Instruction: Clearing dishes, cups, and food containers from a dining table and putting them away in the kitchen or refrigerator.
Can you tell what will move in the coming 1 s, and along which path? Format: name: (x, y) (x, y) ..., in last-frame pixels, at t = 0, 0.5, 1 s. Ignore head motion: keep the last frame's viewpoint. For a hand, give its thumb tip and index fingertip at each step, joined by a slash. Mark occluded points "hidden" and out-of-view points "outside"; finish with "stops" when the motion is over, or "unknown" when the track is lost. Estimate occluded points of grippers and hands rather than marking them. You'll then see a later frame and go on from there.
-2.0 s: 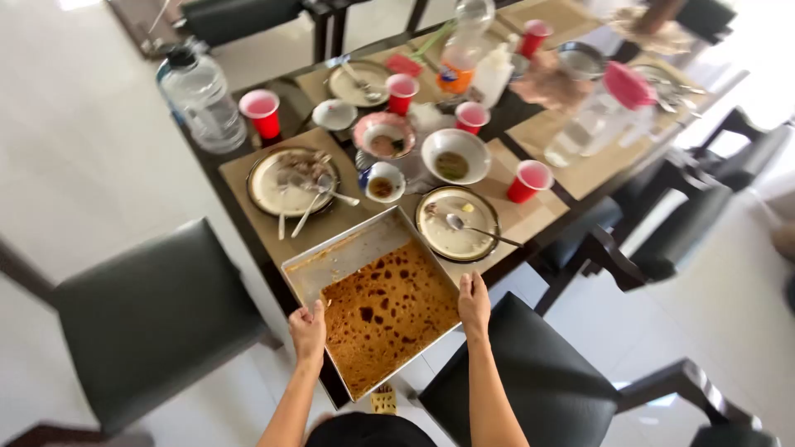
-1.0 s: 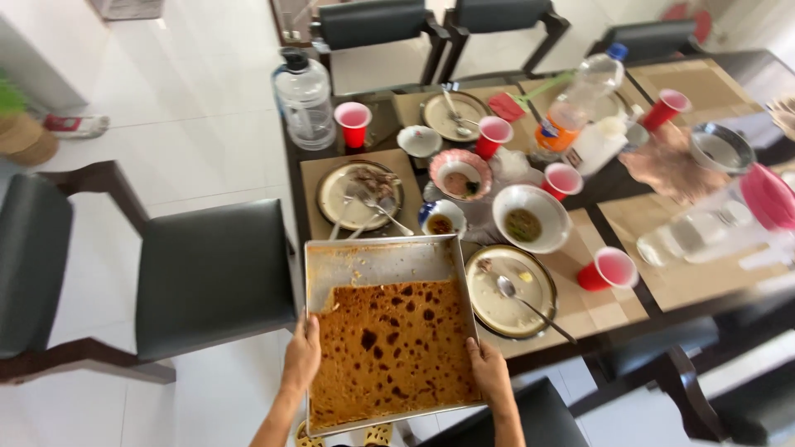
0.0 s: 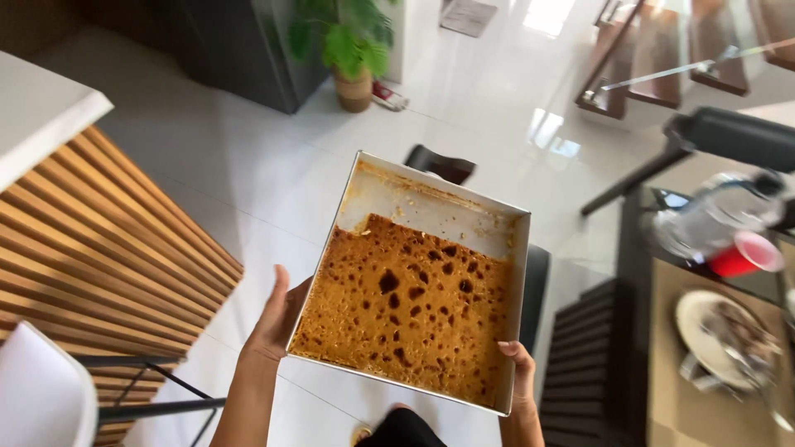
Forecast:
square metal baking pan with cake: (412, 283) (344, 210) (328, 140)
left hand: (282, 266)/(328, 275) (253, 184)/(270, 203) (247, 139)/(274, 157)
right hand: (504, 343)/(481, 322) (417, 251)/(409, 247) (398, 131)/(386, 138)

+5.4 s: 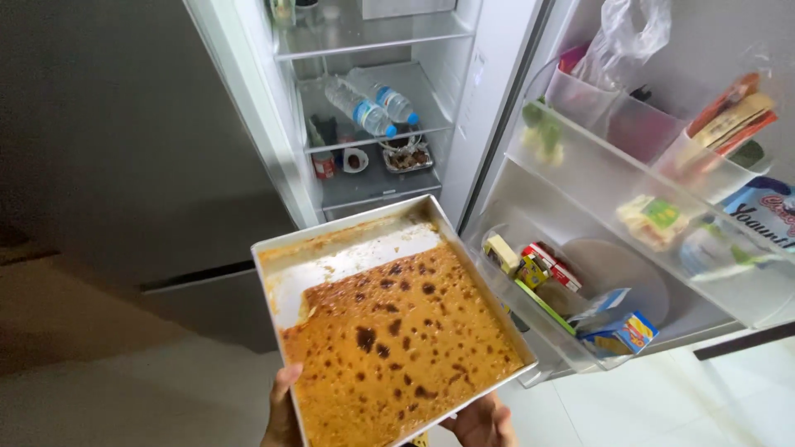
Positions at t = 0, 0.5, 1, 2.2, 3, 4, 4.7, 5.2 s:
square metal baking pan with cake: (391, 329) (351, 185) (348, 64) outside outside hidden hidden hidden
refrigerator door with shelves: (658, 199) (658, 199) (658, 199) (658, 199) (658, 199) (658, 199) (462, 51) (498, 57)
left hand: (298, 421)/(339, 395) (256, 221)/(295, 214) (261, 60)/(289, 57) (237, 8)/outside (218, 50)/(247, 53) (504, 86)/(519, 91) (520, 82)/(525, 83) (508, 76)/(518, 78)
right hand: (506, 405)/(460, 354) (397, 243)/(409, 226) (391, 106)/(400, 100) outside (339, 41)/(337, 46) (565, 118)/(558, 107) (612, 46)/(586, 49) (618, 66)/(584, 63)

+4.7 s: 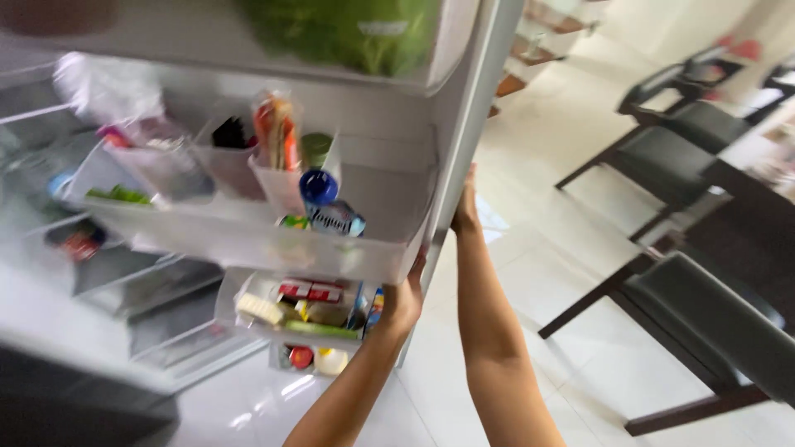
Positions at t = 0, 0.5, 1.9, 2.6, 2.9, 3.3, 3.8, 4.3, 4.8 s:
refrigerator door with shelves: (311, 186) (354, 201) (225, 175) hidden hidden hidden hidden hidden hidden
left hand: (399, 250)/(404, 239) (383, 257)/(393, 239) (36, 318)/(49, 312) (582, 207)/(586, 203) (748, 234)/(740, 237) outside outside outside outside
right hand: (476, 165)/(447, 160) (493, 195)/(457, 202) (353, 217)/(319, 213) (740, 291)/(705, 265) outside outside outside outside outside

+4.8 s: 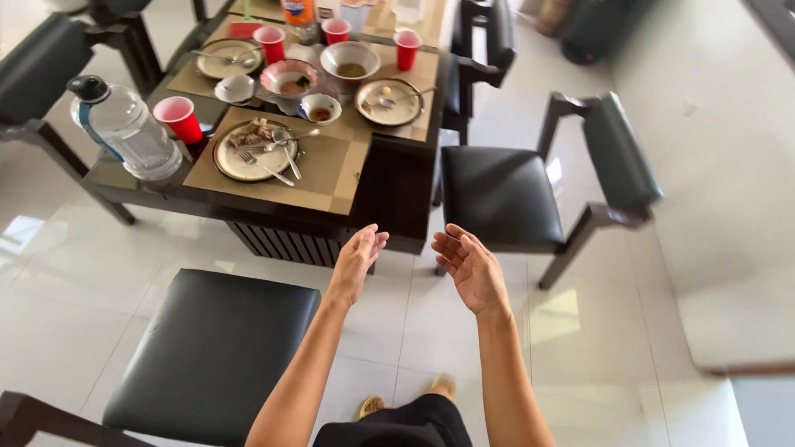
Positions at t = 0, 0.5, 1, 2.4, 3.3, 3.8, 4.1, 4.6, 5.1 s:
cream dinner plate with dark gold rim: (389, 102) (389, 102) (389, 102) (379, 126) (379, 138) (349, 124) (345, 120) (339, 86) (330, 78)
long metal spoon: (401, 98) (401, 98) (401, 98) (391, 94) (348, 107) (348, 107) (348, 107) (345, 81) (324, 56)
large white bowl with leftover soup: (350, 63) (350, 63) (350, 63) (350, 63) (352, 51) (369, 62) (369, 28) stops
left hand: (368, 230)/(378, 226) (368, 182)/(376, 181) (361, 155)/(369, 159) (336, 161)/(350, 176) (348, 188)/(364, 198) (331, 192)/(333, 208) (324, 185)/(329, 203) (307, 139)/(317, 155) (297, 124)/(312, 137)
right hand: (464, 237)/(450, 227) (451, 144)/(437, 143) (423, 111)/(414, 114) (390, 121)/(387, 120) (362, 99)/(358, 102) (375, 123)/(369, 127) (367, 111)/(363, 92) (347, 89)/(344, 88) (329, 68)/(323, 71)

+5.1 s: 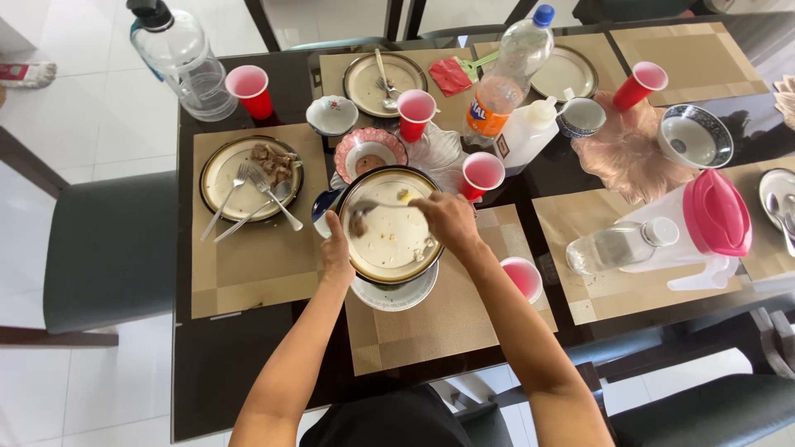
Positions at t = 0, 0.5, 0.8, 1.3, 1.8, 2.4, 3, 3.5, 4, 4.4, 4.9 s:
cream dinner plate with dark gold rim: (390, 225) (392, 219) (391, 217) (386, 213) (394, 212) (386, 207) (387, 203) (386, 206) (378, 206) (374, 203) (370, 199)
long metal spoon: (390, 206) (406, 202) (397, 245) (425, 244) (423, 244) (429, 246) (419, 239) (424, 179) (446, 192) (441, 228) (428, 219)
left hand: (330, 214)/(351, 233) (336, 200)/(347, 216) (339, 196)/(353, 210) (331, 191)/(328, 222) (339, 188)/(333, 218) (327, 184)/(325, 217) (328, 180)/(330, 212) (325, 184)/(323, 217) (316, 185)/(314, 218) (305, 183)/(313, 214) (299, 182)/(314, 210)
right hand: (421, 209)/(412, 203) (444, 211)/(429, 205) (431, 237)/(413, 235) (458, 243)/(448, 238) (455, 239)/(447, 233) (470, 243)/(463, 236) (449, 237)/(442, 231) (463, 195)/(457, 183) (477, 212)/(475, 202) (473, 245)/(467, 234) (464, 233)/(459, 223)

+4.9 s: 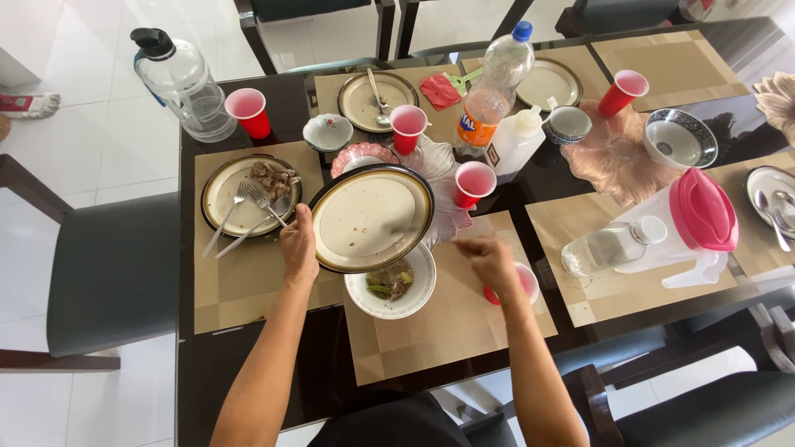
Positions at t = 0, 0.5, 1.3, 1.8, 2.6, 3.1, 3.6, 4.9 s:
cream dinner plate with dark gold rim: (370, 219) (358, 226) (277, 341) (263, 341) (294, 334) stops
long metal spoon: (427, 236) (428, 247) (346, 273) (290, 331) (287, 345) stops
metal fork: (229, 215) (229, 215) (229, 215) (229, 215) (266, 222) (284, 229) (289, 276) hidden
metal spoon: (256, 227) (256, 227) (256, 227) (256, 227) (256, 227) (290, 229) (275, 269) (300, 388)
metal fork with wide handle: (272, 211) (272, 211) (272, 211) (272, 211) (272, 211) (296, 222) (281, 258) (289, 372)
left hand: (299, 205)/(315, 230) (293, 220)/(320, 239) (216, 387)/(247, 377) (208, 364)/(232, 372) (268, 247)/(255, 245) (291, 262)/(265, 236) (282, 304)/(276, 302) (254, 275)/(259, 280)
right hand: (464, 248)/(458, 238) (460, 257)/(454, 250) (382, 287)/(372, 283) (309, 355)/(307, 343) (298, 293)/(301, 296) (324, 242)/(324, 232) (310, 282)/(311, 276) (318, 373)/(320, 364)

